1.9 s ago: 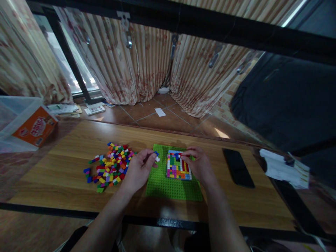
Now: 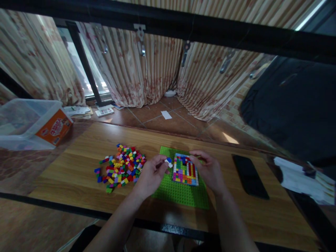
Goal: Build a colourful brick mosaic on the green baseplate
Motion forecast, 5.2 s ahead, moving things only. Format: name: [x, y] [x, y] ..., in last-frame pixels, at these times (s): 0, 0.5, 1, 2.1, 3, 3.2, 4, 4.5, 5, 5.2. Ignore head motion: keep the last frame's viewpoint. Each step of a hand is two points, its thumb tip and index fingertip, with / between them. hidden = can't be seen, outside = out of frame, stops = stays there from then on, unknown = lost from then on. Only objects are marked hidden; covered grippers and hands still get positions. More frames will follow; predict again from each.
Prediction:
white brick: [170, 165] [167, 163] [169, 165] [169, 167] [169, 167] [170, 166] [177, 156] stops
blue brick: [169, 160] [169, 161] [186, 153] [189, 158] [185, 158] [185, 158] hidden hidden hidden hidden
left hand: [170, 163]/[170, 164] [170, 165]/[173, 167] [169, 163]/[169, 167] [169, 166]/[170, 169] [169, 166]/[170, 169] [169, 165]/[170, 165] [175, 156]/[177, 155] stops
right hand: [190, 157]/[187, 155] [170, 161]/[166, 163] [187, 155]/[185, 153] [191, 158]/[188, 160] [189, 156]/[188, 156] [188, 156]/[188, 156] [194, 153]/[190, 153] [186, 155]/[184, 153] [183, 155]/[182, 154] [183, 155]/[182, 154]

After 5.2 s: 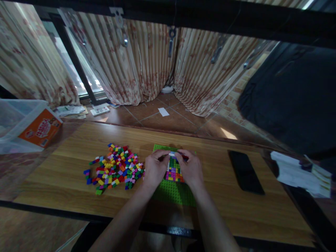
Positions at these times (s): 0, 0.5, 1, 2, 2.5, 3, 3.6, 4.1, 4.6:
left hand: [169, 156]/[173, 153] [169, 153]/[171, 152] [170, 153]/[171, 151] [169, 153]/[171, 152] [169, 152]/[172, 154] [134, 140]/[136, 140] [100, 142]/[104, 140] [84, 164]/[88, 161] [93, 166]/[97, 165]
right hand: [177, 153]/[176, 152] [177, 153]/[175, 152] [177, 153]/[175, 153] [179, 152]/[175, 153] [183, 151]/[176, 153] [177, 154]/[173, 153] [124, 194]/[130, 191] [136, 179]/[136, 180] [137, 178]/[135, 181]

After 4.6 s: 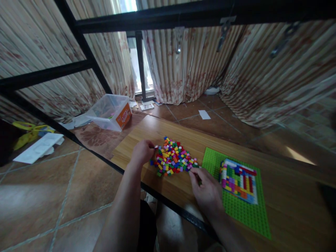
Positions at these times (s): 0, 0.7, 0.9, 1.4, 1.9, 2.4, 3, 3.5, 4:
small dark brick: [156, 148] [205, 163] [208, 164] [206, 158] [208, 157] [210, 157] [210, 159] [211, 159] [218, 164]
left hand: [153, 150]/[156, 150] [203, 164]/[206, 167] [206, 164]/[209, 166] [206, 159]/[207, 162] [209, 160]/[210, 162] [211, 160]/[212, 163] [211, 161]/[212, 164] [211, 162]/[213, 164] [217, 167]/[221, 167]
right hand: [193, 173]/[189, 174] [209, 166]/[203, 159] [213, 166]/[205, 161] [225, 165]/[220, 161] [268, 169]/[262, 165] [249, 171]/[247, 169] [247, 171]/[246, 167] [251, 167]/[248, 165] [247, 166]/[243, 164]

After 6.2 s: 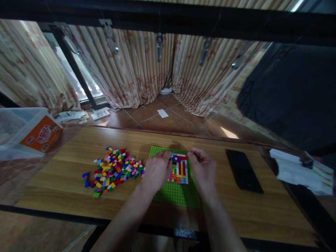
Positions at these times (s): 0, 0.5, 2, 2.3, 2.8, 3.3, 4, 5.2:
left hand: [168, 161]/[172, 158] [168, 160]/[171, 156] [169, 154]/[171, 151] [162, 153]/[168, 150] [167, 158]/[169, 151] [168, 157]/[169, 151] [164, 158]/[168, 151] [139, 174]/[146, 170]
right hand: [190, 152]/[188, 149] [189, 153]/[187, 150] [183, 156]/[180, 155] [172, 158]/[169, 157] [172, 158]/[170, 157] [173, 156]/[171, 156] [186, 154]/[183, 151] [188, 150]/[186, 149]

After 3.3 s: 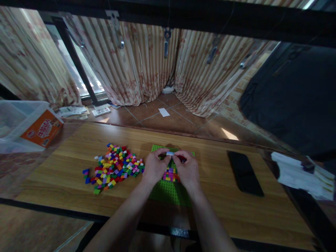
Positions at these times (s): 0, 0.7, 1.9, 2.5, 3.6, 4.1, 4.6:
small white brick: hidden hidden hidden hidden hidden [150, 160] [165, 157]
left hand: [169, 156]/[171, 150] [165, 157]/[170, 150] [140, 172]/[147, 168] [137, 172]/[143, 169] [141, 169]/[146, 169] [148, 163]/[150, 166] [162, 158]/[167, 157]
right hand: [175, 155]/[173, 155] [188, 153]/[185, 150] [190, 150]/[188, 149] stops

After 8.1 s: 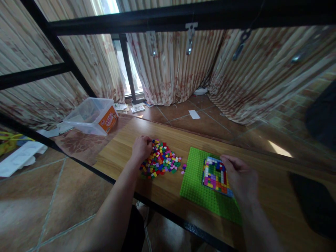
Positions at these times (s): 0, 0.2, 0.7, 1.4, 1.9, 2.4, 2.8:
yellow brick: hidden hidden [162, 138] [198, 158] [183, 149] [193, 154] hidden
small blue brick: [184, 168] [184, 168] [184, 168] hidden hidden [188, 154] [196, 161]
left hand: [151, 142]/[153, 142] [153, 141]/[153, 139] [162, 140]/[160, 142] [199, 158]/[196, 161] [185, 149]/[183, 148] [193, 157]/[189, 154] [203, 161]/[198, 160]
right hand: [224, 159]/[221, 158] [224, 159]/[220, 158] [224, 157]/[220, 157] [201, 158]/[196, 160] [180, 170]/[176, 172] [194, 157]/[193, 156] [205, 158]/[199, 160]

